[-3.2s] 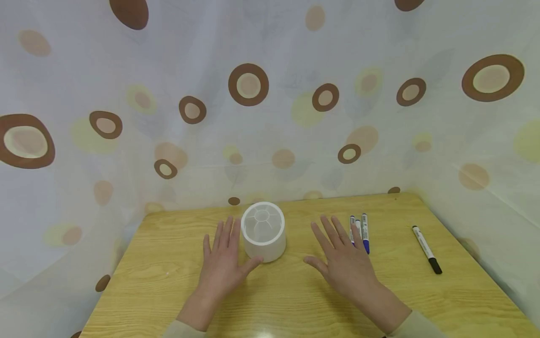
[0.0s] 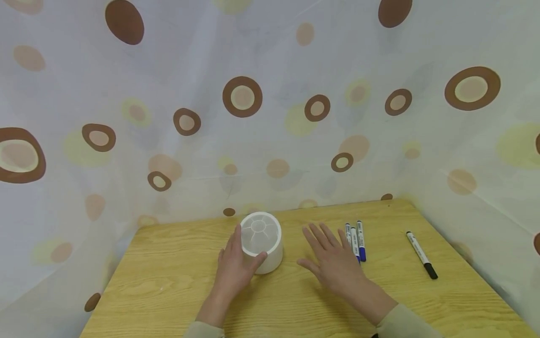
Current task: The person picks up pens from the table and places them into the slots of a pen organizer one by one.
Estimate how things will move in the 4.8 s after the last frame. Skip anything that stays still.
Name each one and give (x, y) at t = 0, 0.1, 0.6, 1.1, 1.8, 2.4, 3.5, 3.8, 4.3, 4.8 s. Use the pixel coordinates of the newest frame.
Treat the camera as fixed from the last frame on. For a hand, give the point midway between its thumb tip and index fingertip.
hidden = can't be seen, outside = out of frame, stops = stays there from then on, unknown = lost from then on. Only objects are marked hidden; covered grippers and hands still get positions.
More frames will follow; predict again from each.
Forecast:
white round pen organizer: (262, 242) (261, 242) (266, 243) (270, 245) (272, 246) (273, 246) (277, 249) stops

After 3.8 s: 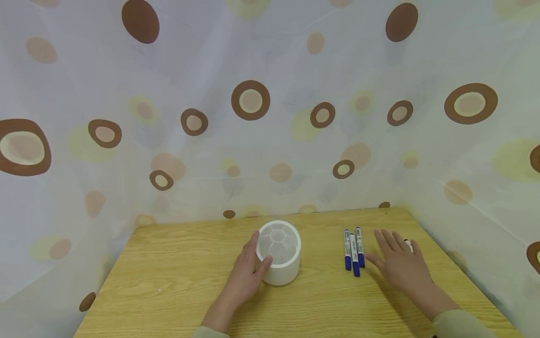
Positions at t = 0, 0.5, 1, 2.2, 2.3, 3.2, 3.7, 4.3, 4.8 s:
white marker with black cap: (409, 246) (409, 246) (409, 246) (409, 246) (409, 246) (409, 246) (409, 246) (416, 261) (416, 261)
right hand: (373, 240) (382, 239) (392, 238) (411, 242) (412, 243) (419, 249) (419, 254) (419, 260) (420, 262)

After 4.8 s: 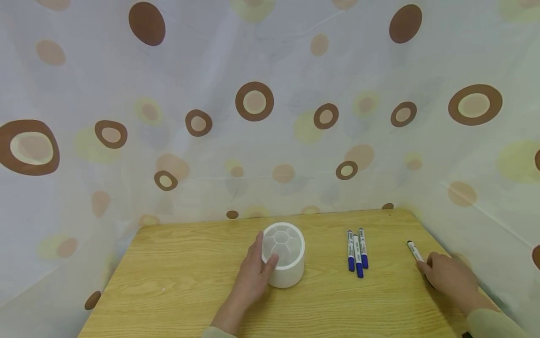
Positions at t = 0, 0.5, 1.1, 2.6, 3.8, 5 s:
white marker with black cap: (420, 262) (421, 262) (419, 262) (400, 240) (373, 231) (348, 227)
right hand: (424, 264) (424, 263) (425, 264) (403, 239) (374, 230) (350, 226)

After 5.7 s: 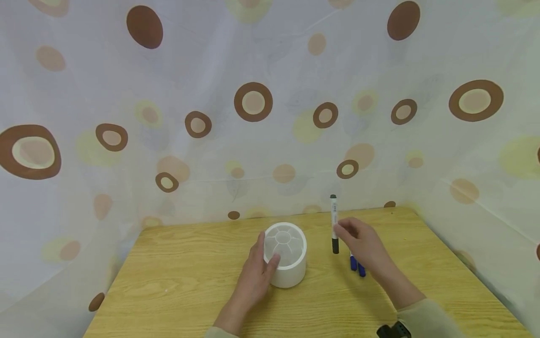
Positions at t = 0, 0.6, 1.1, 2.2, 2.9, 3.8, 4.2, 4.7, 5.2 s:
white marker with black cap: (334, 224) (322, 220) (315, 217) (304, 216) (298, 224) (296, 227) stops
right hand: (337, 224) (325, 221) (319, 218) (308, 217) (303, 225) (302, 230) (304, 230) (308, 228) (319, 227)

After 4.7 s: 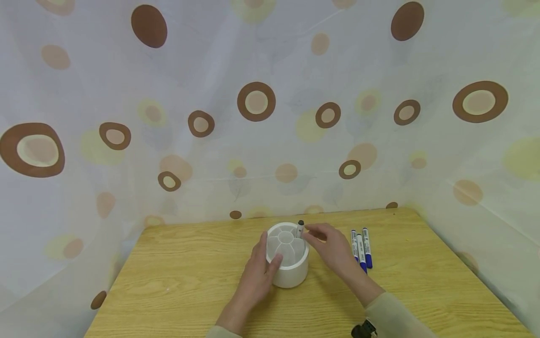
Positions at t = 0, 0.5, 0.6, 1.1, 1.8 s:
right hand: (310, 228) (321, 228) (323, 228) (336, 228) (351, 227)

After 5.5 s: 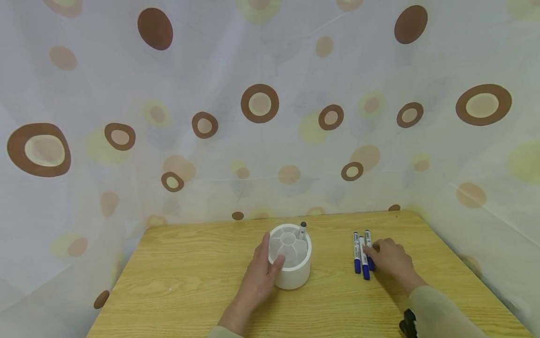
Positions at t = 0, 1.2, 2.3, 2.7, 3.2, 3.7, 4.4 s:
white marker with blue cap: (370, 249) (371, 249) (376, 246) (376, 246) (377, 244) (373, 240) (365, 239)
right hand: (371, 244) (374, 245) (381, 251) (381, 251) (383, 246) (378, 239) (368, 236)

